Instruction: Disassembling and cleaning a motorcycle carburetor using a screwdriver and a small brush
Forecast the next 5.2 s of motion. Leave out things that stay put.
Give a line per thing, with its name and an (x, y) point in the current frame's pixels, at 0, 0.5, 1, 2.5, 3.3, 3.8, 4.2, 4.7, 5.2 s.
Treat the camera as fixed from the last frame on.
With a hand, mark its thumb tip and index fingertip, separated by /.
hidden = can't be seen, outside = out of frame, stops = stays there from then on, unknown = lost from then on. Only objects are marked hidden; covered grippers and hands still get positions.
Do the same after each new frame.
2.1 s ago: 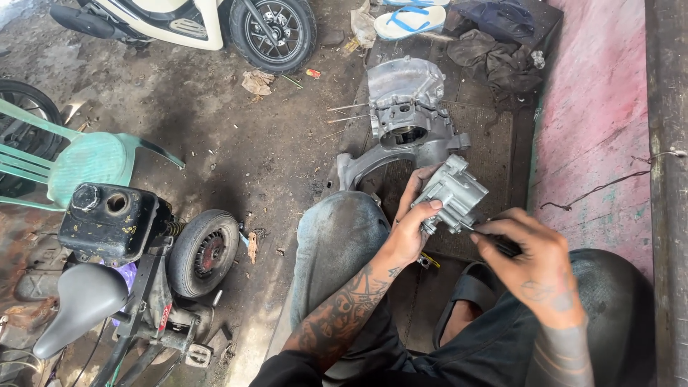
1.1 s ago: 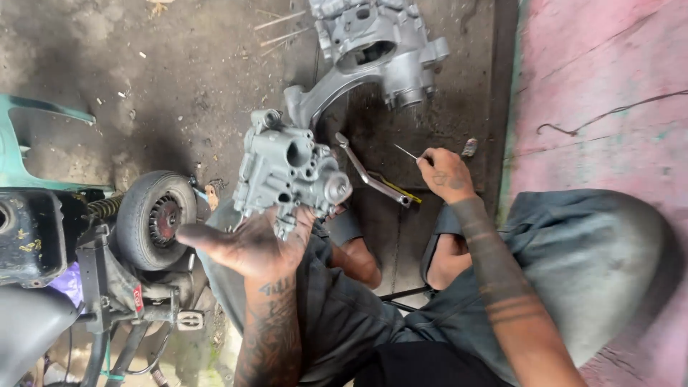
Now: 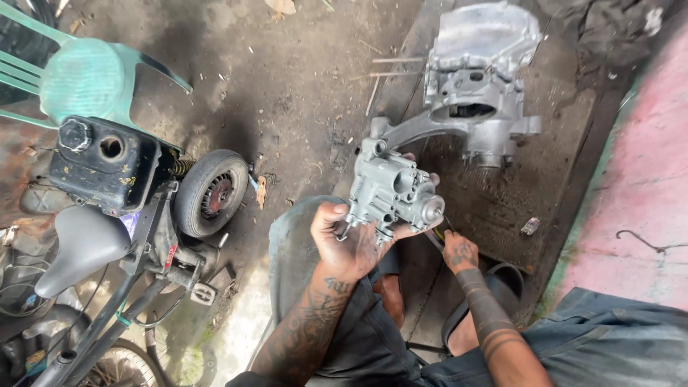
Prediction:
grey metal carburetor: (392, 196) (423, 213) (433, 200) (451, 212) (462, 218) (487, 242) (488, 243) (473, 230) (473, 233)
small yellow brush: (439, 234) (429, 243) (508, 172) (497, 221) (530, 238) (525, 247) (516, 244) (517, 250) (506, 248)
left hand: (346, 202)/(381, 160) (372, 223)/(424, 176) (409, 219)/(419, 180) (453, 233)/(442, 188) (456, 243)/(459, 207) (481, 268)/(481, 203) (485, 274)/(487, 204) (465, 256)/(459, 187) (477, 258)/(462, 194)
right hand: (446, 248)/(450, 232) (430, 247)/(437, 242) (514, 199)/(510, 195) (562, 298)/(547, 268) (585, 299)/(587, 281) (588, 306)/(588, 292) (579, 299)/(580, 292) (582, 306)/(588, 295) (564, 296)/(562, 290)

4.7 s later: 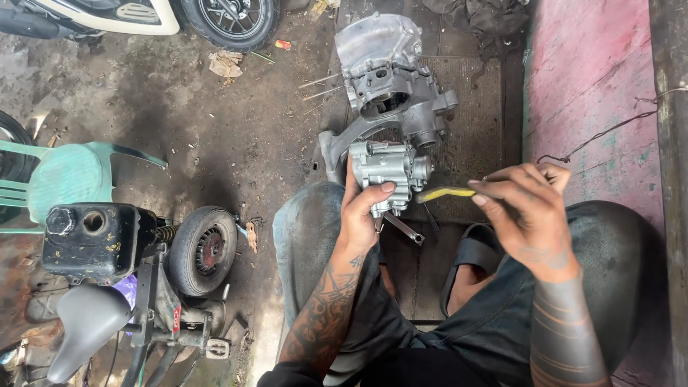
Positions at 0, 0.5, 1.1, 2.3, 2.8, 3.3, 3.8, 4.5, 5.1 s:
grey metal carburetor: (387, 173) (387, 175) (377, 166) (359, 165) (375, 184) (398, 192) (402, 205) (410, 202) (408, 197)
small yellow brush: (459, 192) (452, 192) (446, 183) (450, 173) (501, 170) (470, 180) (464, 208) (498, 170) (466, 185)
left hand: (384, 194)/(368, 145) (392, 192)/(372, 149) (378, 171)/(352, 144) (353, 184)/(349, 152) (352, 195)/(378, 150) (371, 198)/(397, 161) (387, 201)/(403, 191) (397, 195)/(412, 185) (393, 197)/(407, 166)
right hand: (474, 198)/(472, 186) (458, 194)/(455, 190) (452, 186)/(451, 180) (458, 182)/(457, 169) (505, 180)/(511, 169) (480, 184)/(474, 174) (478, 214)/(469, 209) (502, 178)/(501, 167) (482, 187)/(478, 176)

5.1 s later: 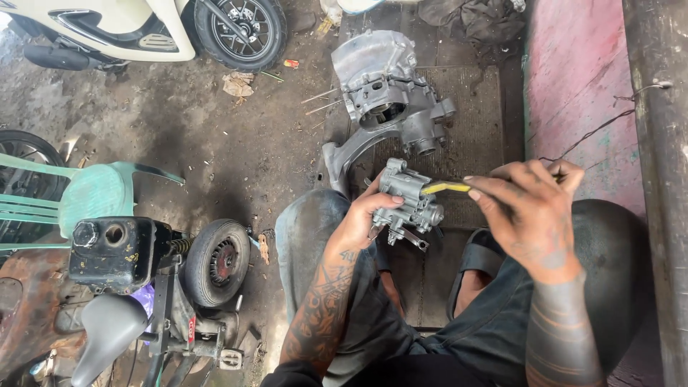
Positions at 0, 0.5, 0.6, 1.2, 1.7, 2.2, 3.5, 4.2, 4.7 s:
grey metal carburetor: (406, 200) (396, 187) (395, 189) (395, 192) (396, 190) (408, 199) (407, 185) (389, 184) (380, 179)
small yellow brush: (458, 187) (448, 188) (447, 187) (473, 184) (475, 164) (470, 182) (464, 173) (466, 162) (416, 177)
left hand: (391, 200)/(406, 170) (393, 206)/(392, 162) (390, 205)/(391, 163) (377, 207)/(380, 190) (383, 195)/(389, 160) (408, 224)/(412, 173) (414, 208)/(405, 157) (402, 199)/(388, 163) (398, 189)/(377, 160)
right hand: (474, 189)/(469, 177) (458, 195)/(453, 180) (458, 192)/(453, 177) (485, 192)/(488, 173) (480, 178)/(484, 163) (479, 189)/(479, 174) (468, 177)/(471, 167) (474, 175)/(470, 166) (429, 195)/(420, 189)

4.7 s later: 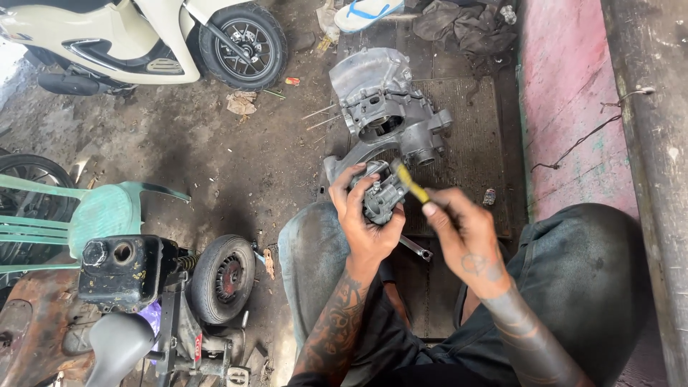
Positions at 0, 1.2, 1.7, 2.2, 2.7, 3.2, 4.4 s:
grey metal carburetor: (382, 192) (397, 193) (389, 192) (399, 198) (398, 195) (393, 197) (426, 287)
small yellow brush: (416, 189) (426, 193) (464, 186) (470, 186) (460, 189) (449, 205) (540, 160)
left hand: (399, 201)/(378, 174) (409, 213)/(392, 172) (402, 209)/(394, 170) (401, 213)/(413, 180) (398, 213)/(410, 179) (398, 213)/(410, 183) (397, 317)/(441, 269)
right hand: (430, 207)/(421, 200) (448, 205)/(444, 187) (476, 196)/(473, 177) (475, 192)/(476, 179) (475, 193)/(473, 183) (472, 204)/(469, 190) (545, 170)/(547, 156)

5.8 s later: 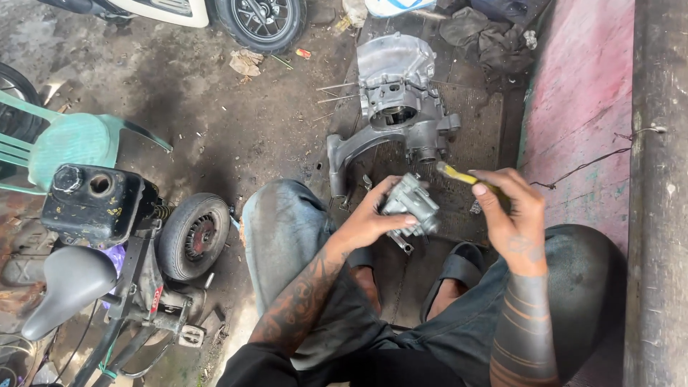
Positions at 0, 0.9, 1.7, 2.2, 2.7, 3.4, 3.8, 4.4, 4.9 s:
grey metal carburetor: (409, 205) (382, 185) (384, 183) (383, 181) (380, 182) (384, 184) (386, 183) (389, 186) (390, 188)
small yellow brush: (467, 178) (430, 194) (424, 205) (418, 208) (426, 191) (409, 214) (402, 204) (409, 192) (399, 200)
left hand: (415, 223)/(417, 184) (382, 192)/(385, 170) (384, 188)/(384, 173) (383, 190)/(382, 172) (384, 189)/(383, 173) (388, 190)/(383, 174) (389, 192)/(384, 167) (389, 189)/(377, 159) (386, 190)/(374, 168)
right hand: (480, 183)/(473, 174) (447, 207)/(436, 191) (440, 217)/(426, 205) (436, 221)/(420, 209) (441, 210)/(427, 198) (432, 218)/(420, 208) (422, 216)/(413, 206) (423, 212)/(414, 199) (421, 213)/(410, 200)

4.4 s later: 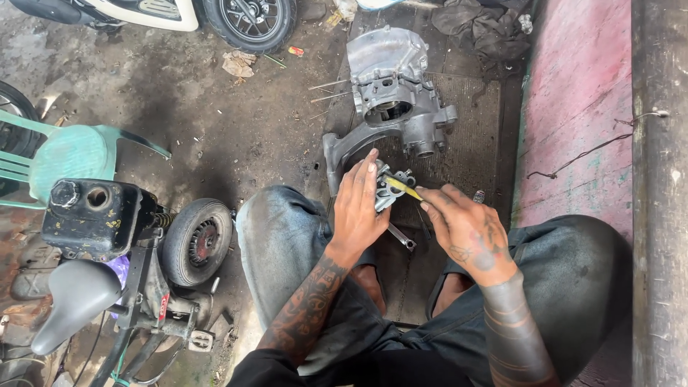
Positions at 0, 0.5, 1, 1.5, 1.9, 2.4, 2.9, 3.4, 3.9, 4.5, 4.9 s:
grey metal carburetor: (387, 185) (388, 187) (390, 187) (390, 188) (388, 186) (392, 191) (391, 191) (399, 206) (405, 222) stops
small yellow brush: (407, 190) (398, 199) (399, 201) (438, 179) (451, 186) (472, 180) (472, 195) (470, 189) (462, 208) (453, 218) (453, 207)
left hand: (388, 188)/(373, 159) (385, 189)/(371, 168) (385, 190)/(371, 171) (386, 191)/(372, 170) (387, 195)/(369, 172) (390, 202)/(384, 217) (394, 207)/(368, 209) (399, 224)/(378, 231) (409, 240)/(399, 258) (396, 256)/(390, 245) (411, 247)/(384, 262)
right hand: (423, 210)/(413, 198) (421, 212)/(409, 199) (422, 209)/(410, 198) (448, 196)/(438, 185) (472, 202)/(465, 183) (484, 198)/(481, 182) (483, 201)/(479, 186) (481, 198)/(475, 184) (479, 212)/(472, 200) (467, 220)/(459, 208) (464, 208)/(455, 198)

